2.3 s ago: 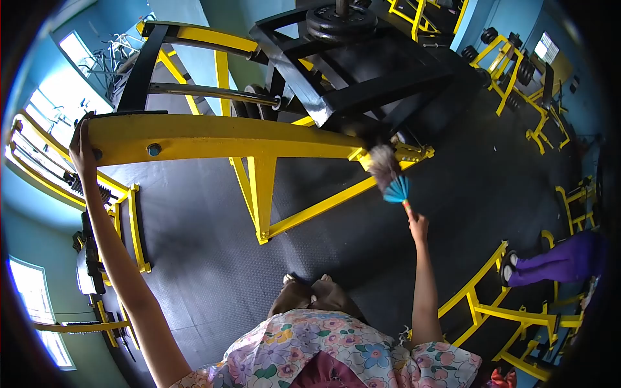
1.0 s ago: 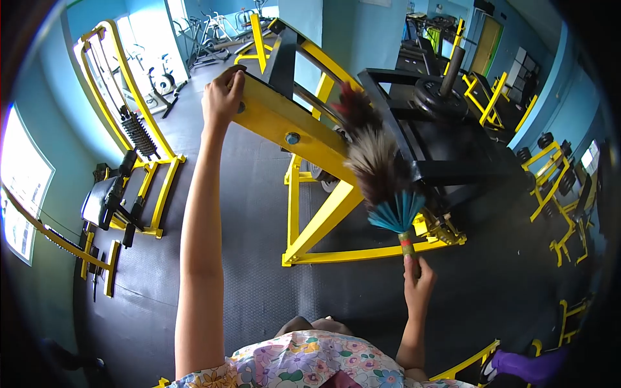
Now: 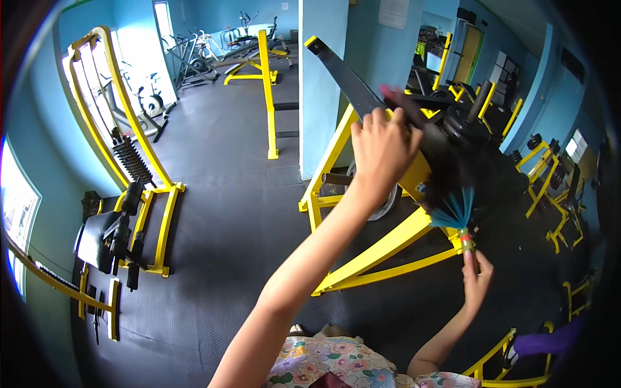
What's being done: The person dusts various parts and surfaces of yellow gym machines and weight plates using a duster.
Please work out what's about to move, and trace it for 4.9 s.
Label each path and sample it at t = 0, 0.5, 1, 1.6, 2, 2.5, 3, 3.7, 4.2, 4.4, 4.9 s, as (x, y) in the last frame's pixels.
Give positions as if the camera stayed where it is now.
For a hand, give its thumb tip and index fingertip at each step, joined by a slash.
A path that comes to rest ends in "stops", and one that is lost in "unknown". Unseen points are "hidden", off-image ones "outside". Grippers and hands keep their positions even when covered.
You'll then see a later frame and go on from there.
feather duster with teal collar: (444, 179) (432, 142) (465, 115) (384, 152) (323, 144) (312, 133) (299, 77) (316, 105) (328, 110) (310, 123) (298, 68)
left hand: (413, 129)/(396, 118) (403, 129)/(384, 113) (362, 120)/(373, 99) (309, 42)/(305, 35) (311, 41)/(312, 33) (312, 43)/(315, 36) (312, 43)/(315, 36) (313, 43)/(315, 36) (313, 44)/(316, 37) (313, 44)/(316, 37) (311, 44)/(311, 33)
right hand: (470, 252)/(467, 257) (478, 210)/(487, 195) (408, 209)/(401, 204) (277, 184)/(292, 191) (262, 157)/(266, 160) (264, 145)/(267, 149) (269, 106)/(270, 112) (272, 120)/(273, 125) (275, 137)/(278, 142) (272, 135)/(275, 141) (269, 95)/(267, 101)

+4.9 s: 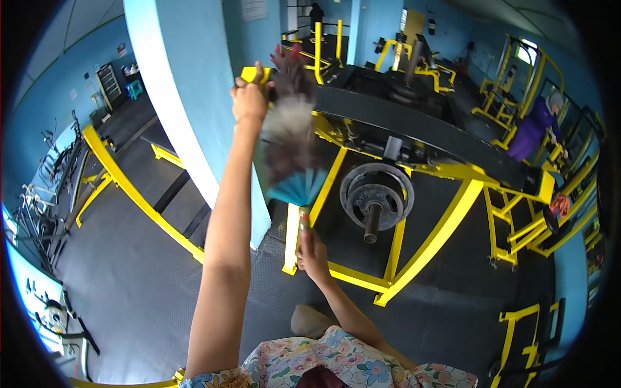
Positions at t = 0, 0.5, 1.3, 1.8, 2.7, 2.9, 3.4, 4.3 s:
feather duster with teal collar: (292, 145) (325, 115) (328, 81) (331, 66) (337, 90) (349, 83) (340, 102) (351, 103)
left hand: (273, 83)/(258, 61) (256, 102)/(211, 76) (256, 94)/(233, 73) (262, 93)/(245, 71) (239, 75)/(277, 68) (247, 77)/(282, 82) stops
right hand: (297, 233)/(294, 241) (368, 197)/(377, 186) (395, 83)/(393, 73) (392, 55)/(393, 54) (392, 72)/(395, 80) (402, 71)/(404, 77) (394, 79)/(394, 87) (389, 90)/(390, 95)

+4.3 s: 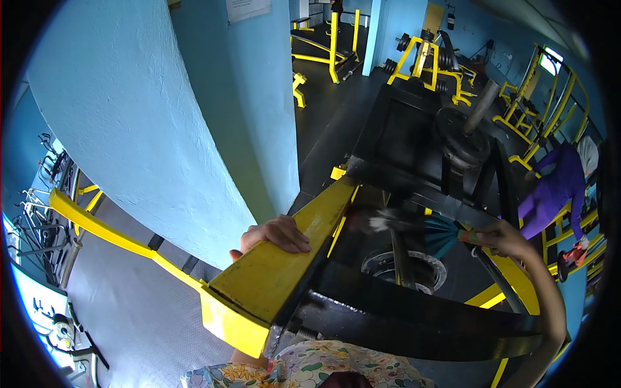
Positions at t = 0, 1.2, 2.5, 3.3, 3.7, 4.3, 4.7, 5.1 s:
feather duster with teal collar: (412, 231) (460, 358) (342, 306) (333, 311) (362, 282) (367, 273) (340, 304) (343, 283)
left hand: (219, 258)/(292, 253) (224, 281)/(258, 267) (212, 343)/(209, 323) (202, 335)/(216, 313) (205, 344)/(221, 320) (207, 348)/(223, 331) (203, 336)/(212, 303) (203, 337)/(217, 304)

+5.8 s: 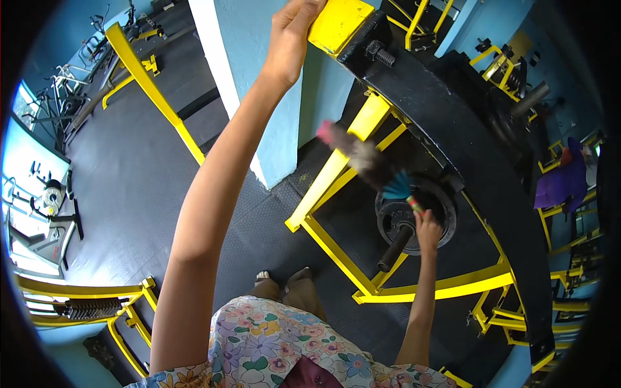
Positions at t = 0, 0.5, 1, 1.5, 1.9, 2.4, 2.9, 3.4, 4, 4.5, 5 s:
feather duster with teal collar: (376, 167) (362, 169) (362, 161) (365, 177) (347, 205) (311, 220) (324, 211) (326, 213) (310, 230) (293, 237) (303, 246)
left hand: outside outside outside (305, 175)/(299, 162) (313, 210)/(306, 198) (308, 213)/(303, 202) (305, 215)/(301, 204) (281, 196)/(280, 193) (300, 209)/(297, 202) (306, 214)/(299, 205) (307, 214)/(299, 205)
right hand: (417, 213)/(427, 215) (397, 217)/(409, 222) (369, 221)/(376, 227) (362, 224)/(370, 223) (354, 243)/(361, 243) (333, 245)/(339, 248) (336, 246)/(343, 248) (331, 251)/(335, 252) (319, 259)/(323, 261) (307, 258)/(311, 261) (317, 266)/(320, 269)

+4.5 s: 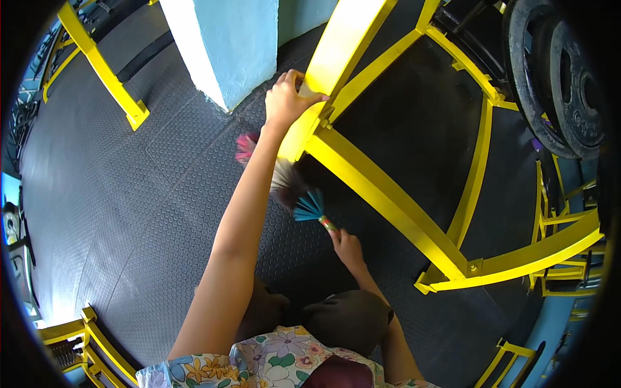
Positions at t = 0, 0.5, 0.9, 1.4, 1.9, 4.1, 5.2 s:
feather duster with teal collar: (290, 187) (316, 206) (295, 172) (434, 22) outside hidden (462, 31)
left hand: (326, 98)/(301, 79) (327, 99)/(301, 80) (320, 86)/(297, 74) (266, 57)/(270, 57) (241, 60)/(246, 62) (329, 90)/(311, 55) (330, 87)/(313, 55)
right hand: (332, 232)/(341, 237) (358, 247)/(362, 253) (345, 216)/(353, 223) (463, 145)/(459, 158) (515, 86)/(534, 88) unknown

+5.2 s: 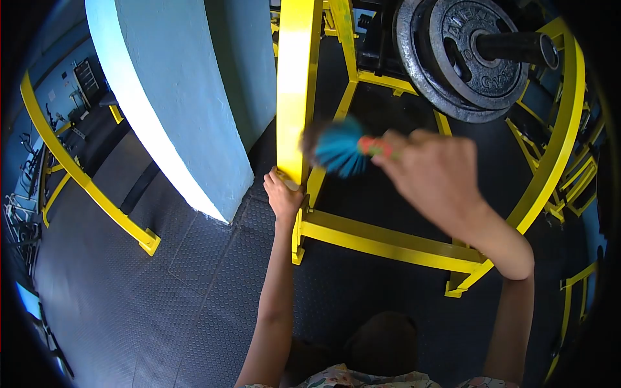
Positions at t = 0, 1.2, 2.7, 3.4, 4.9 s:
feather duster with teal collar: (333, 147) (320, 206) (415, 257) (448, 269) (422, 235)
left hand: (297, 184)/(276, 167) (314, 74)/(282, 48) (347, 225)/(345, 215) (346, 224)/(345, 215) (308, 214)/(279, 197)
right hand: (383, 156)/(404, 159) (335, 257)/(334, 268) (450, 307)/(452, 290) (471, 322)/(474, 308) (496, 225)/(488, 213)

